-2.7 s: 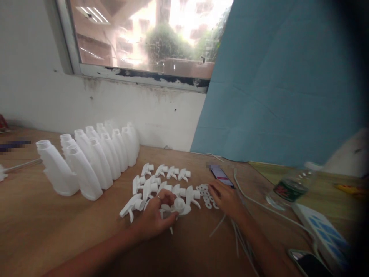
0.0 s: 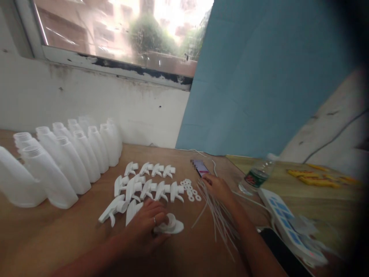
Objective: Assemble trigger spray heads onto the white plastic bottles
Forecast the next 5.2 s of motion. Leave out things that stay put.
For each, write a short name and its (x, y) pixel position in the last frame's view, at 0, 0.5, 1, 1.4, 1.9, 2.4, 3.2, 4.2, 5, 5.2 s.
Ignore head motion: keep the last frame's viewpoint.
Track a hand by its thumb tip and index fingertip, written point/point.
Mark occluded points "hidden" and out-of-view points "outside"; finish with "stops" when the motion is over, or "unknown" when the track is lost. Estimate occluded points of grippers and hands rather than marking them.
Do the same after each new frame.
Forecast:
white trigger spray head: (171, 224) (174, 227) (172, 223) (171, 218) (171, 218) (172, 216) (171, 218) (169, 217) (209, 192) (223, 175)
thin translucent dip tube: hidden hidden (244, 212) (211, 190) (204, 179) (188, 174) (190, 177) (180, 173) (187, 162) (188, 167)
left hand: (168, 232)/(169, 226) (171, 242)/(172, 227) (165, 227)/(170, 213) (166, 224)/(171, 212) (167, 223)/(175, 215) (166, 224)/(171, 215) (166, 223)/(169, 215) (166, 224)/(167, 212) (81, 173)/(51, 163) (62, 174)/(12, 168)
right hand: (203, 180)/(201, 180) (205, 187)/(203, 183) (223, 169)/(218, 163) (177, 196)/(175, 195) (178, 196)/(177, 200) (174, 204)/(178, 209) (172, 209)/(177, 215) (172, 207)/(171, 211) (200, 189)/(202, 178) (210, 176)/(216, 168)

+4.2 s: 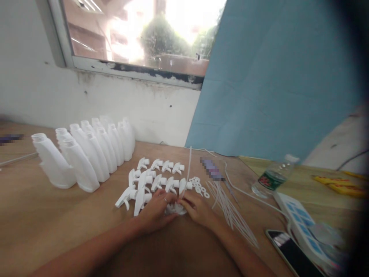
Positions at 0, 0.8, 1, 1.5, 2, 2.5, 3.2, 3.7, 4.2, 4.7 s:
white trigger spray head: (178, 208) (217, 188) (233, 173) (226, 171) (223, 172) (225, 172) (204, 182) (190, 188) stops
white plastic bottle: (81, 168) (81, 168) (81, 168) (120, 173) (118, 183) (118, 182) (138, 191) (139, 192) (142, 193) (141, 194)
thin translucent dip tube: (189, 169) (197, 159) (198, 165) (188, 175) (193, 179) (190, 176) (190, 187) hidden hidden hidden
left hand: (175, 214)/(176, 203) (106, 162)/(86, 152) (91, 163)/(57, 155) (121, 181)/(118, 165) (130, 188)/(139, 177) (129, 188)/(139, 177) (149, 203)/(159, 193) (150, 204)/(160, 195) (152, 207)/(163, 198) (153, 208)/(163, 198)
right hand: (181, 200)/(180, 203) (208, 186)/(210, 175) (220, 173)/(226, 167) (226, 173)/(220, 170) (220, 176)/(216, 172) (222, 174)/(218, 170) (199, 188)/(199, 180) (182, 197)/(183, 185) (185, 191)/(188, 184) (182, 195)/(185, 183)

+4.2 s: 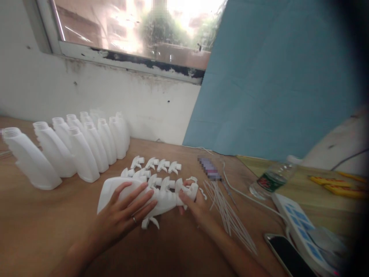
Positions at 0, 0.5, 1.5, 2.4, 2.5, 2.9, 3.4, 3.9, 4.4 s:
white trigger spray head: (189, 192) (188, 191) (180, 207) (182, 218) (182, 218) (185, 216) (204, 170) (156, 154) (234, 123)
white plastic bottle: (133, 197) (132, 197) (108, 218) (112, 230) (111, 229) (110, 224) (151, 196) (150, 204) (196, 152)
left hand: (144, 212)/(156, 203) (144, 213)/(156, 202) (152, 231)/(160, 195) (150, 244)/(167, 206) (150, 243)/(166, 206) (153, 239)/(168, 209) (134, 205)/(129, 181) (156, 235)/(168, 233) (142, 207)/(151, 188)
right hand: (180, 194)/(184, 186) (178, 199)/(181, 185) (170, 213)/(167, 205) (170, 224)/(172, 210) (170, 225)/(171, 211) (175, 222)/(172, 210) (203, 181)/(195, 181) (177, 242)/(168, 187) (193, 165)/(210, 154)

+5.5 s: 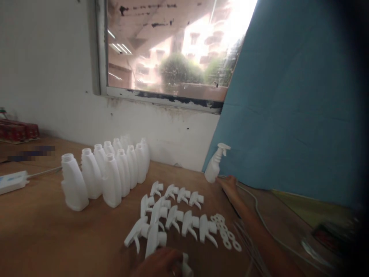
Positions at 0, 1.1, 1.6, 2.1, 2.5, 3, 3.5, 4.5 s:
right hand: (216, 177)/(223, 173) (223, 249)/(221, 241) outside/(184, 269) outside/(183, 265) outside/(182, 269) (240, 233)/(245, 240) (244, 235)/(244, 235) (206, 253)/(207, 261)

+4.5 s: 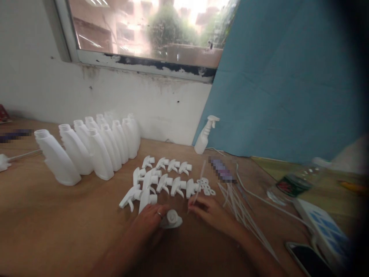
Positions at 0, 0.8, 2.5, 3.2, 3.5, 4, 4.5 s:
white trigger spray head: (172, 220) (170, 220) (234, 180) (234, 176) (234, 176) (226, 179) (205, 195)
white plastic bottle: (59, 160) (59, 160) (44, 157) (133, 175) (135, 174) (137, 182) (155, 199)
thin translucent dip tube: (198, 185) (193, 189) (193, 178) (199, 169) (199, 172) (196, 181) hidden
left hand: (159, 228)/(172, 213) (160, 228)/(169, 218) (81, 168)/(23, 148) (131, 183)/(129, 164) (131, 183)/(130, 164) (135, 191)/(143, 172) (148, 209)/(157, 187)
right hand: (191, 205)/(191, 210) (174, 212)/(176, 218) (236, 177)/(227, 178) (235, 177)/(228, 176) (233, 177)/(227, 177) (225, 180)/(219, 178) (198, 205)/(198, 189)

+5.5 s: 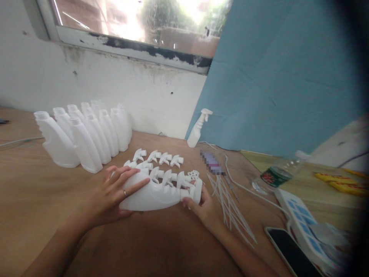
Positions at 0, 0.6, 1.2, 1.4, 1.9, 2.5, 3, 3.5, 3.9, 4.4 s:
white trigger spray head: (193, 192) (192, 188) (197, 201) (187, 217) (188, 220) (205, 193) (224, 169) (210, 113) (197, 111) (195, 110)
white trigger spray head: (137, 194) (137, 194) (137, 194) (137, 194) (137, 194) (137, 194) (137, 194) (137, 194) (137, 185) (139, 182)
white plastic bottle: (145, 194) (145, 193) (134, 199) (111, 223) (110, 225) (146, 202) (160, 190) (193, 131) (186, 133) (185, 131)
left hand: (134, 202)/(146, 180) (134, 202)/(148, 180) (147, 225)/(161, 191) (151, 236)/(174, 205) (149, 237)/(170, 206) (138, 212)/(144, 180) (147, 210)/(163, 202) (143, 196)/(152, 188) (132, 185)/(141, 178) (132, 185)/(139, 179)
right hand: (183, 197)/(188, 183) (182, 201)/(183, 187) (181, 210)/(181, 201) (172, 229)/(172, 214) (173, 232)/(173, 221) (193, 199)/(190, 191) (175, 189)/(174, 183) (193, 135)/(199, 127) (187, 133)/(193, 127) (184, 131)/(192, 126)

